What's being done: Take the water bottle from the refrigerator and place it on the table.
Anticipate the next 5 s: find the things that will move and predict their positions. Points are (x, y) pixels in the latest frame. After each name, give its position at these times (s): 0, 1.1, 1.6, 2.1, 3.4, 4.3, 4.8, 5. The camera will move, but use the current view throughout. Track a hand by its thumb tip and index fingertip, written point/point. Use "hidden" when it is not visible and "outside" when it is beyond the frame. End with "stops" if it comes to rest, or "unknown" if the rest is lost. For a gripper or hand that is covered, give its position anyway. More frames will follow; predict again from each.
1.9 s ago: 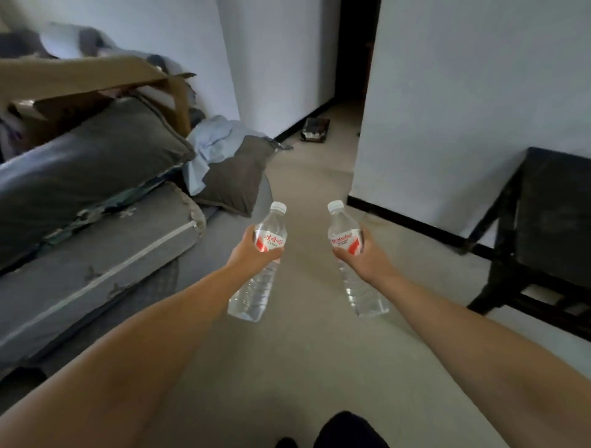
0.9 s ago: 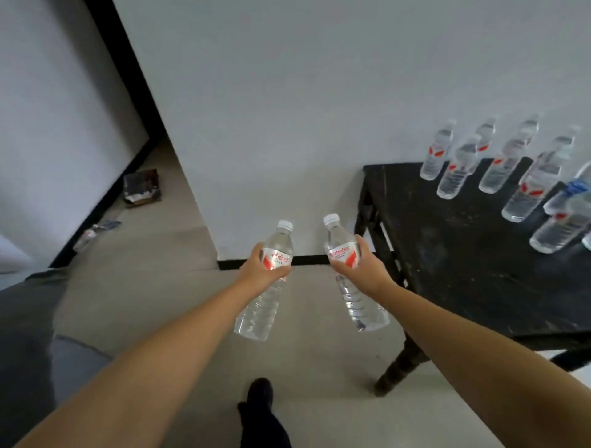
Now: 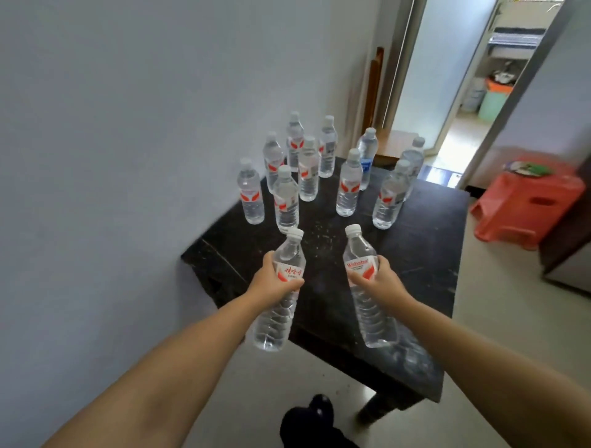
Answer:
clear water bottle with red and white label: (281, 291) (324, 217) (324, 216) (324, 218) hidden hidden hidden hidden
clear water bottle with red and white label: (368, 287) (377, 225) (379, 232) (380, 232) hidden hidden hidden hidden
left hand: (301, 280)/(281, 253) (333, 222)/(322, 204) (334, 226)/(315, 200) (294, 247)/(286, 235) outside unknown
right hand: (347, 270)/(366, 259) (366, 232)/(389, 221) (366, 252)/(386, 243) (326, 256)/(333, 254) outside unknown

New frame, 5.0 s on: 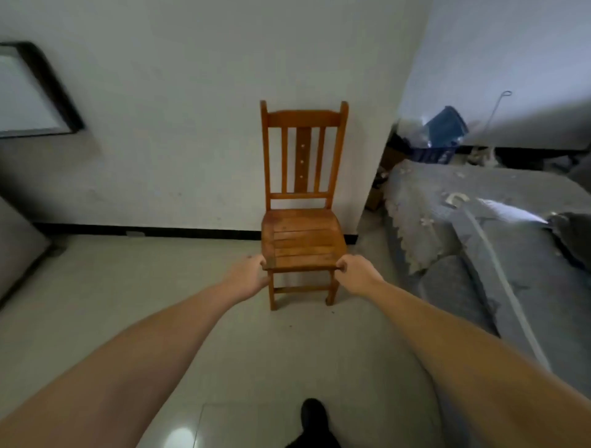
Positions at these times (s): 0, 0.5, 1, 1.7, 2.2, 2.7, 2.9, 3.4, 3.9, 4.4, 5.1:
left hand: (272, 274)/(266, 264) (207, 238)/(196, 232) (108, 209)/(99, 207) outside outside outside outside outside outside outside outside
right hand: (336, 268)/(335, 268) (254, 220)/(252, 219) (150, 190)/(150, 187) (24, 168)/(27, 168) outside outside outside outside outside outside outside

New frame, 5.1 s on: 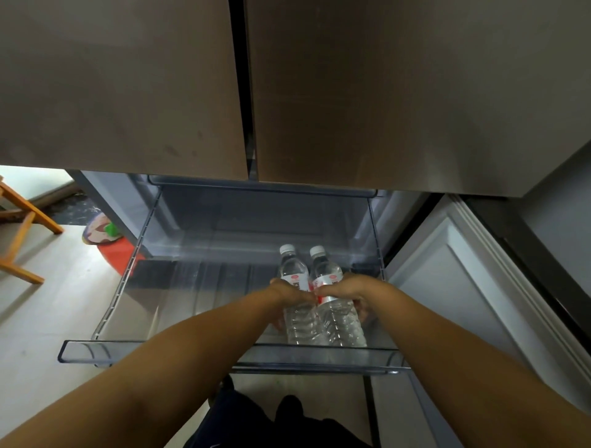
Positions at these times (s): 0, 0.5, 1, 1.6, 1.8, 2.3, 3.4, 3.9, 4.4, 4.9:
clear water bottle with red and white label: (298, 298) (276, 259) (269, 258) (360, 389) outside outside hidden hidden hidden hidden
clear water bottle with red and white label: (334, 298) (326, 256) (341, 266) outside outside outside hidden hidden hidden hidden
left hand: (325, 301)/(296, 292) (277, 234)/(284, 235) (281, 225)/(294, 250) (386, 437)/(381, 372) outside outside unknown
right hand: (311, 294)/(330, 291) (325, 223)/(314, 244) (330, 224)/(325, 242) outside outside unknown

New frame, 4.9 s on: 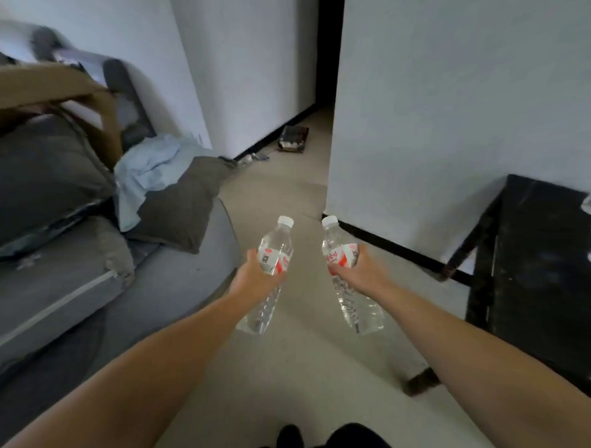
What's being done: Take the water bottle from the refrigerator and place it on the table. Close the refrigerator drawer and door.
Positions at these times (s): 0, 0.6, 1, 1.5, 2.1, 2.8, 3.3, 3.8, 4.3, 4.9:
clear water bottle with red and white label: (268, 275) (360, 181) (421, 157) (497, 140) (573, 158) (566, 168) (564, 162) (564, 162) (564, 162) hidden
clear water bottle with red and white label: (350, 275) (416, 175) (470, 152) (528, 136) (586, 144) (577, 158) (570, 148) (570, 148) (570, 148) hidden
left hand: (285, 265)/(262, 256) (377, 181)/(363, 174) (434, 160)/(425, 152) (507, 147)/(509, 140) (569, 167)/(582, 162) (558, 175)/(569, 171) (541, 163)/(555, 156) (481, 141)/(479, 142) (428, 137)/(421, 140) (326, 152)/(316, 157)
right hand: (327, 265)/(345, 252) (398, 180)/(416, 179) (454, 164)/(477, 168) (525, 154)/(552, 168) (570, 175)/outside (556, 189)/(587, 205) (534, 179)/(543, 195) (493, 149)/(497, 156) (454, 140)/(456, 141) (346, 146)/(341, 146)

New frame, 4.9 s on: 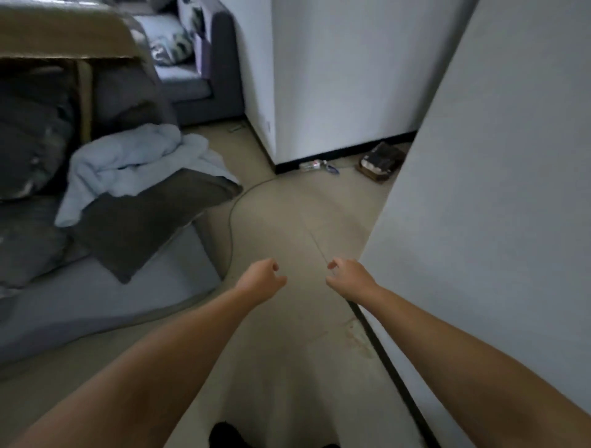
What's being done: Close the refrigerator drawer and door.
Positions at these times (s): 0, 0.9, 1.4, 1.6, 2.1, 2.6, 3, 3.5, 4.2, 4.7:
left hand: (284, 275)/(275, 267) outside outside outside unknown
right hand: (327, 276)/(330, 265) outside outside outside unknown

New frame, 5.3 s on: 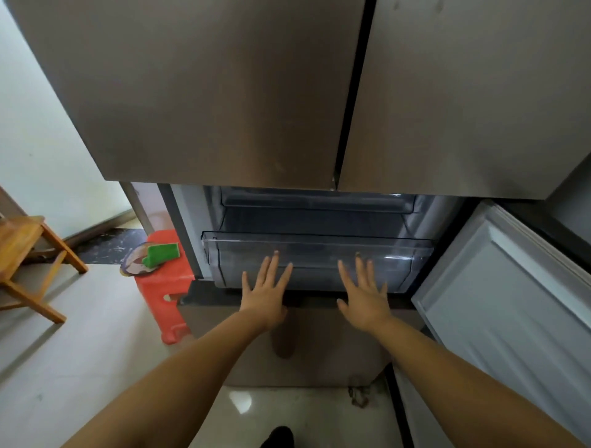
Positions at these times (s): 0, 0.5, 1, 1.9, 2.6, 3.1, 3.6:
clear plastic refrigerator drawer: (314, 254) (312, 234) (289, 234) (289, 234) (289, 234) hidden hidden
refrigerator door with white lining: (513, 309) (513, 309) outside outside (320, 377) (332, 264) (332, 260)
left hand: (285, 303)/(289, 259) (282, 273)/(291, 233) (540, 314)/(559, 288) outside (235, 392)/(245, 315) (224, 245)/(222, 190) (238, 247)/(236, 209)
right hand: (337, 297)/(342, 259) (341, 269)/(337, 230) outside outside (329, 365)/(325, 294) (298, 257)/(291, 204) (300, 297)/(289, 234)

